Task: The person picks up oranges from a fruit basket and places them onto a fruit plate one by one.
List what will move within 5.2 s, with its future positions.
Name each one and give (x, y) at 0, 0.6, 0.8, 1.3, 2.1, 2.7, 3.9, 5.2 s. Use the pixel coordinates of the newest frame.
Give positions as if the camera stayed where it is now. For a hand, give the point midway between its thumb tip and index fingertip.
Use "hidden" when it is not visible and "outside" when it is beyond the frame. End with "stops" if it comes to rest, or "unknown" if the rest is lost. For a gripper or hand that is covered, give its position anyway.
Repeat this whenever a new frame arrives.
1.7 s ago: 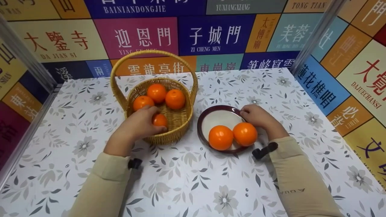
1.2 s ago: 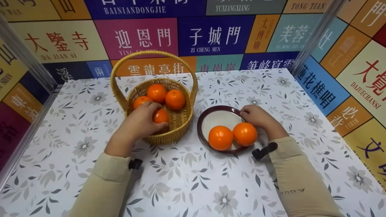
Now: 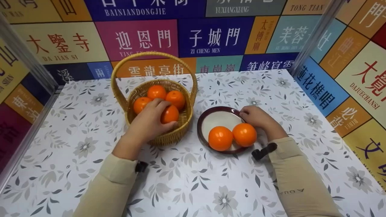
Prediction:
orange: (169, 114) (177, 111) (180, 111) (192, 109) (207, 110) (212, 111) (213, 117) (208, 120)
left hand: (179, 111) (187, 108) (190, 108) (202, 105) (218, 108) (223, 109) (224, 113) (217, 105)

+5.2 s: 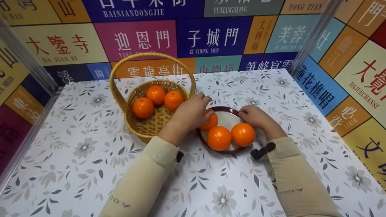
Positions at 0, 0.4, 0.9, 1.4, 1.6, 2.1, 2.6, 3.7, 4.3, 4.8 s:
orange: (143, 107) (143, 107) (143, 107) (143, 107) (144, 107) (144, 107) (146, 109) (152, 108) (160, 107) (172, 105)
left hand: (216, 105) (209, 102) (187, 94) (165, 94) (159, 97) (157, 103) (156, 106) (163, 107) (171, 104) (182, 102)

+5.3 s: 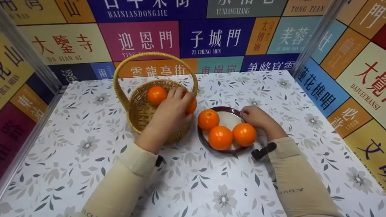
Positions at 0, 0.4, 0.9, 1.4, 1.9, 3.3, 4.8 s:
orange: (187, 104) (200, 102) (216, 101) (222, 103) (225, 106) (226, 110) (226, 111)
left hand: (197, 101) (211, 102) (225, 100) (232, 101) (236, 105) (236, 108) (216, 98)

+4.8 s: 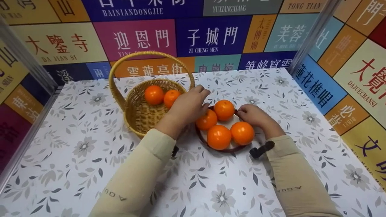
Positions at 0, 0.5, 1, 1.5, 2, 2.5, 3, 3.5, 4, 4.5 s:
left hand: (213, 97) (200, 97) (187, 87) (184, 80) (184, 85) (184, 92) (186, 97) (186, 96) (185, 98) (182, 95)

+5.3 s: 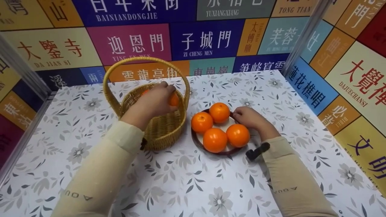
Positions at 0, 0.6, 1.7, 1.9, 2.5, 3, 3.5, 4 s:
orange: (169, 101) (174, 104) (198, 108) (205, 109) (220, 114) (224, 117) stops
left hand: (180, 98) (185, 101) (210, 104) (217, 106) (231, 110) (235, 114) stops

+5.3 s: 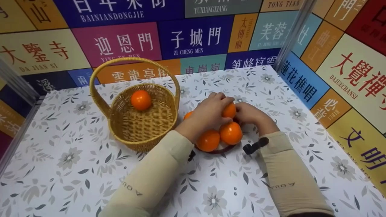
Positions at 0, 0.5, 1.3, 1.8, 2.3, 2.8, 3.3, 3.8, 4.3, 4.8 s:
left hand: (237, 107) (237, 108) (230, 109) (223, 106) (207, 103) (195, 101) (178, 97) (167, 85) (156, 82) (152, 91)

